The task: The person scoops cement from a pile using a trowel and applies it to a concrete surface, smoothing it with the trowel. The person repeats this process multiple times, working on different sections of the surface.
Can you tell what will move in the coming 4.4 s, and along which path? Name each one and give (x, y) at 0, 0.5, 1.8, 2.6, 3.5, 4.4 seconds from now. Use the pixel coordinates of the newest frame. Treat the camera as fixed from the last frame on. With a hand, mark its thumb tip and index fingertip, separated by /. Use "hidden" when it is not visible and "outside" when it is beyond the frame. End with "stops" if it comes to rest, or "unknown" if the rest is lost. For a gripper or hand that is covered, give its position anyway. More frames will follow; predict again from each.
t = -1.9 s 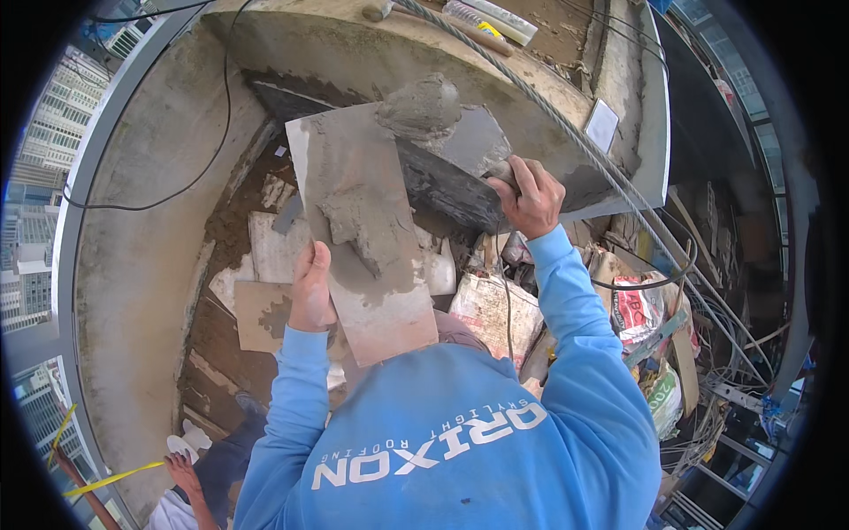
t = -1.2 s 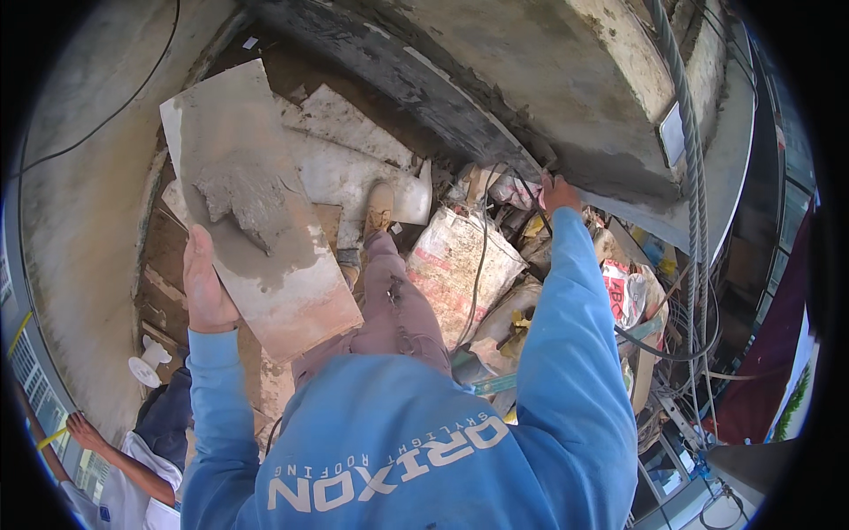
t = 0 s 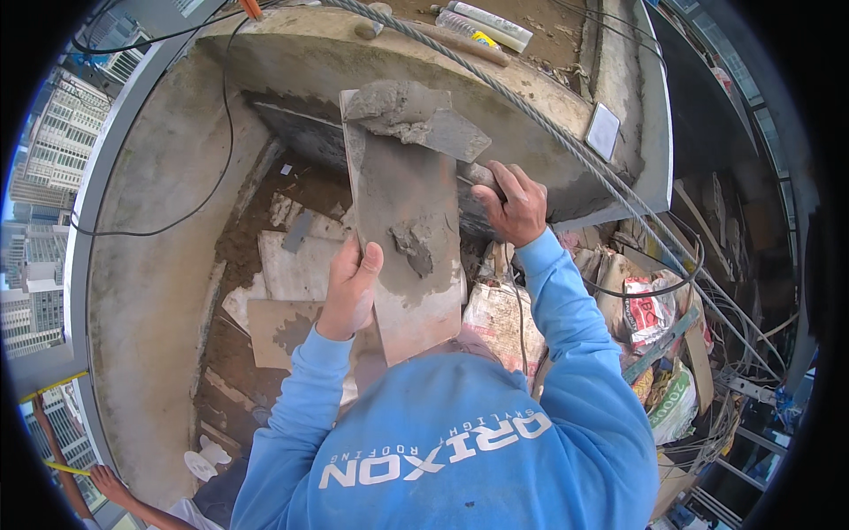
rectangular tile mortar board: (407, 228) (362, 260) (397, 244) (279, 289) (321, 280) (265, 344)
pointed steel trowel: (448, 135) (543, 187) (424, 181) (545, 176) (483, 186) (281, 187)
left hand: (370, 239)/(381, 214) (327, 257)/(345, 244) (344, 226)/(377, 205) (248, 311)/(258, 294) (279, 285)/(294, 266) (202, 350)/(225, 316)
right hand: (470, 190)/(490, 165) (554, 223)/(561, 215) (459, 222)/(470, 198) (550, 215)/(558, 204) (508, 218)/(515, 217) (376, 244)/(363, 215)

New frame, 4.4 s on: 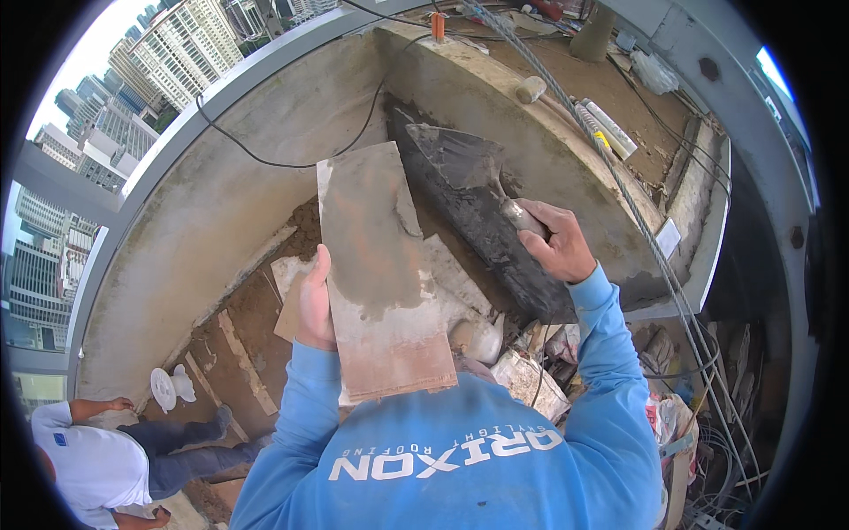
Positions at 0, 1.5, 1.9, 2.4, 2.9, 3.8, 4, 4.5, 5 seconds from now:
rectangular tile mortar board: (382, 272) (373, 249) (393, 248) (372, 246) (324, 281) (377, 304) (380, 296) (385, 292) (395, 292)
pointed steel trowel: (470, 164) (502, 182) (449, 140) (407, 140) (516, 240) (576, 275) (576, 288) (581, 276) (586, 294)
left hand: (323, 245)/(359, 233) (312, 241)/(342, 219) (336, 246)/(365, 223) (325, 258)/(348, 228) (280, 277)/(302, 261) (345, 281)/(361, 280) (349, 274)/(365, 273) (354, 265)/(369, 265) (365, 266)/(380, 269)
right hand: (519, 233)/(514, 213) (521, 233)/(534, 208) (481, 190)/(492, 169) (445, 199)/(455, 177) (522, 289)/(535, 277) (581, 292)/(586, 298) (585, 302)/(588, 312) (588, 292)/(593, 300) (587, 304)/(590, 314)

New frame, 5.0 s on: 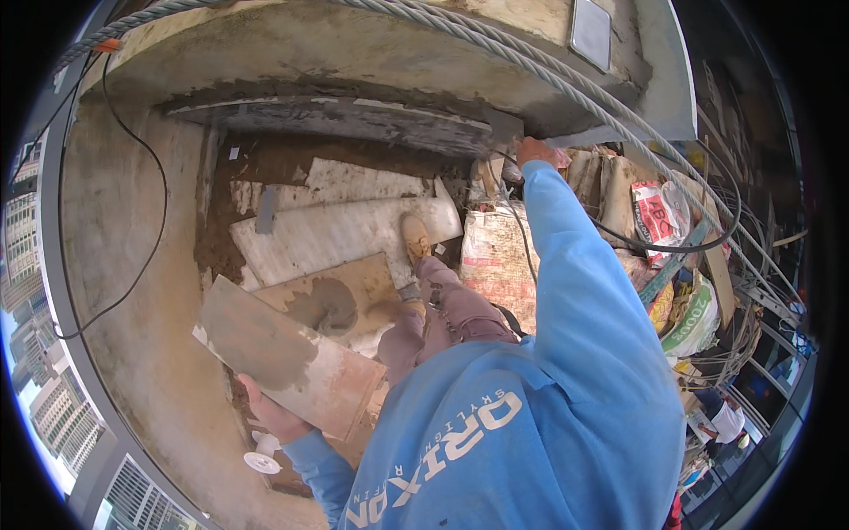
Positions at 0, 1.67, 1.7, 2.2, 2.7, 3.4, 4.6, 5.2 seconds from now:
rectangular tile mortar board: (285, 358) (271, 375) (270, 377) (277, 395) (292, 409) hidden (247, 366) (234, 460)
pointed steel trowel: (505, 130) (509, 150) (509, 150) (383, 106) (387, 118) (333, 115) (214, 329) (323, 290)
left hand: (240, 378)/(256, 348) (226, 399)/(239, 368) (226, 401)/(238, 370) (235, 418)/(239, 387) (254, 432)/(260, 404) unknown
right hand: (515, 142)/(526, 148) (492, 160)/(500, 168) (496, 162)/(503, 170) (378, 133)/(388, 137) (359, 142)/(369, 142) (332, 137)/(340, 141) (309, 328)/(269, 318) (368, 294)/(348, 278)

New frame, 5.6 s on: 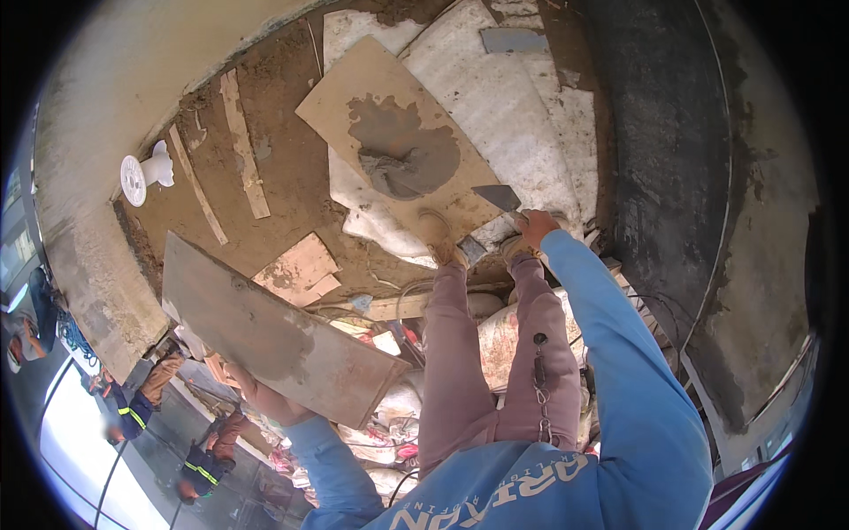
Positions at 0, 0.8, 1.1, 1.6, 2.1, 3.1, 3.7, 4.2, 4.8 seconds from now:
rectangular tile mortar board: (272, 334) (311, 322) (313, 294) (252, 294) hidden hidden hidden (777, 371) (707, 334)
pointed steel trowel: (499, 199) (393, 168) (383, 174) hidden hidden hidden hidden (720, 441) (696, 362)
left hand: (230, 368)/(237, 330) (280, 354)/(287, 328) (290, 323)/(301, 295) (118, 323)/(151, 190) unknown
right hand: (517, 222)/(525, 214) (414, 180)/(416, 184) (423, 187)/(419, 180) outside unknown

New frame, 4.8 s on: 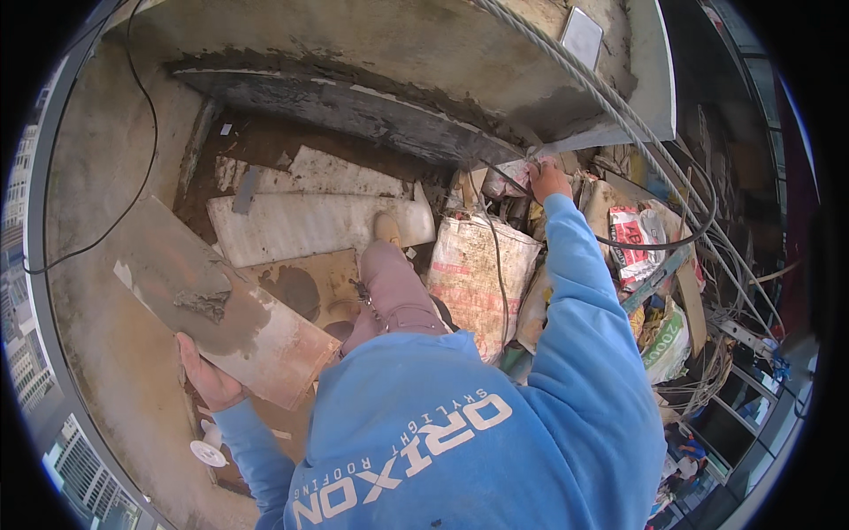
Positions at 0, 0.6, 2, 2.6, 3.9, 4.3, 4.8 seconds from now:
rectangular tile mortar board: (219, 307) (244, 249) (213, 290) (182, 297) (201, 289) (203, 287) (206, 284)
pointed steel trowel: (528, 143) (443, 184) (532, 141) (501, 140) (501, 148) (511, 157) (508, 164)
left hand: (180, 334)/(191, 305) (181, 260)/(203, 224) (175, 319)/(185, 300) (136, 315)/(149, 287) (157, 299)/(175, 273) unknown
right hand: (530, 166)/(543, 169) (489, 252)/(507, 236) (535, 159)/(550, 164) (501, 159)/(485, 152) (502, 157)/(486, 153) (501, 174)/(501, 179) (505, 174)/(505, 180)

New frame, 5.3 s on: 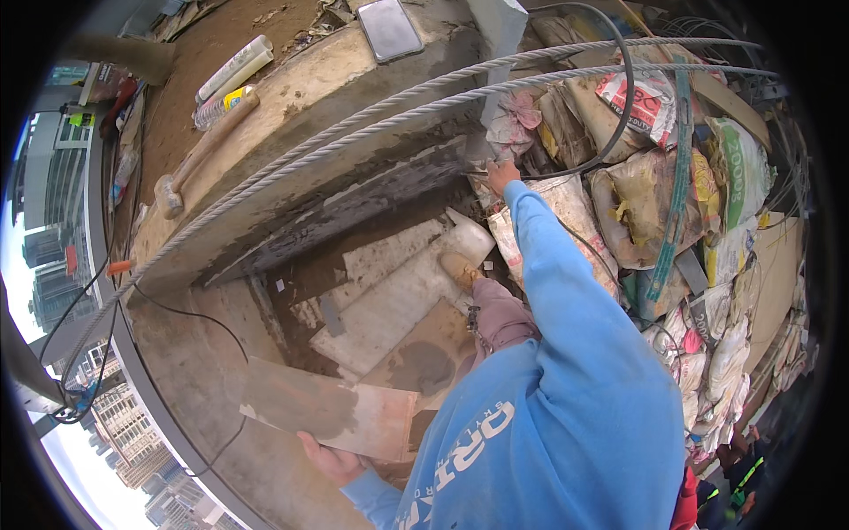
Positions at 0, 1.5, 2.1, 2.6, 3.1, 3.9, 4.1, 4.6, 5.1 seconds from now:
rectangular tile mortar board: (330, 409) (343, 394) (344, 390) (338, 395) (328, 386) (296, 424) (291, 439) (306, 453) (339, 455)
pointed steel trowel: (479, 151) (511, 150) (493, 151) (492, 151) (419, 176) (264, 401) (293, 405) (267, 347) (298, 395)
left hand: (305, 432)/(303, 408) (309, 413)/(316, 392) (310, 408)/(317, 387) (305, 414)/(311, 391) (294, 405)/(303, 380) (263, 446)/(265, 419) (263, 464)/(266, 433) (282, 482)/(279, 452) (306, 486)/(300, 453)
right hand: (488, 161)/(495, 172) (530, 154)/(534, 146) (512, 157)/(518, 155) (504, 153)/(513, 152) (444, 185)/(448, 176) (309, 362)/(291, 341) (332, 358)/(316, 341) (335, 373)/(313, 354) (359, 383)/(336, 387)

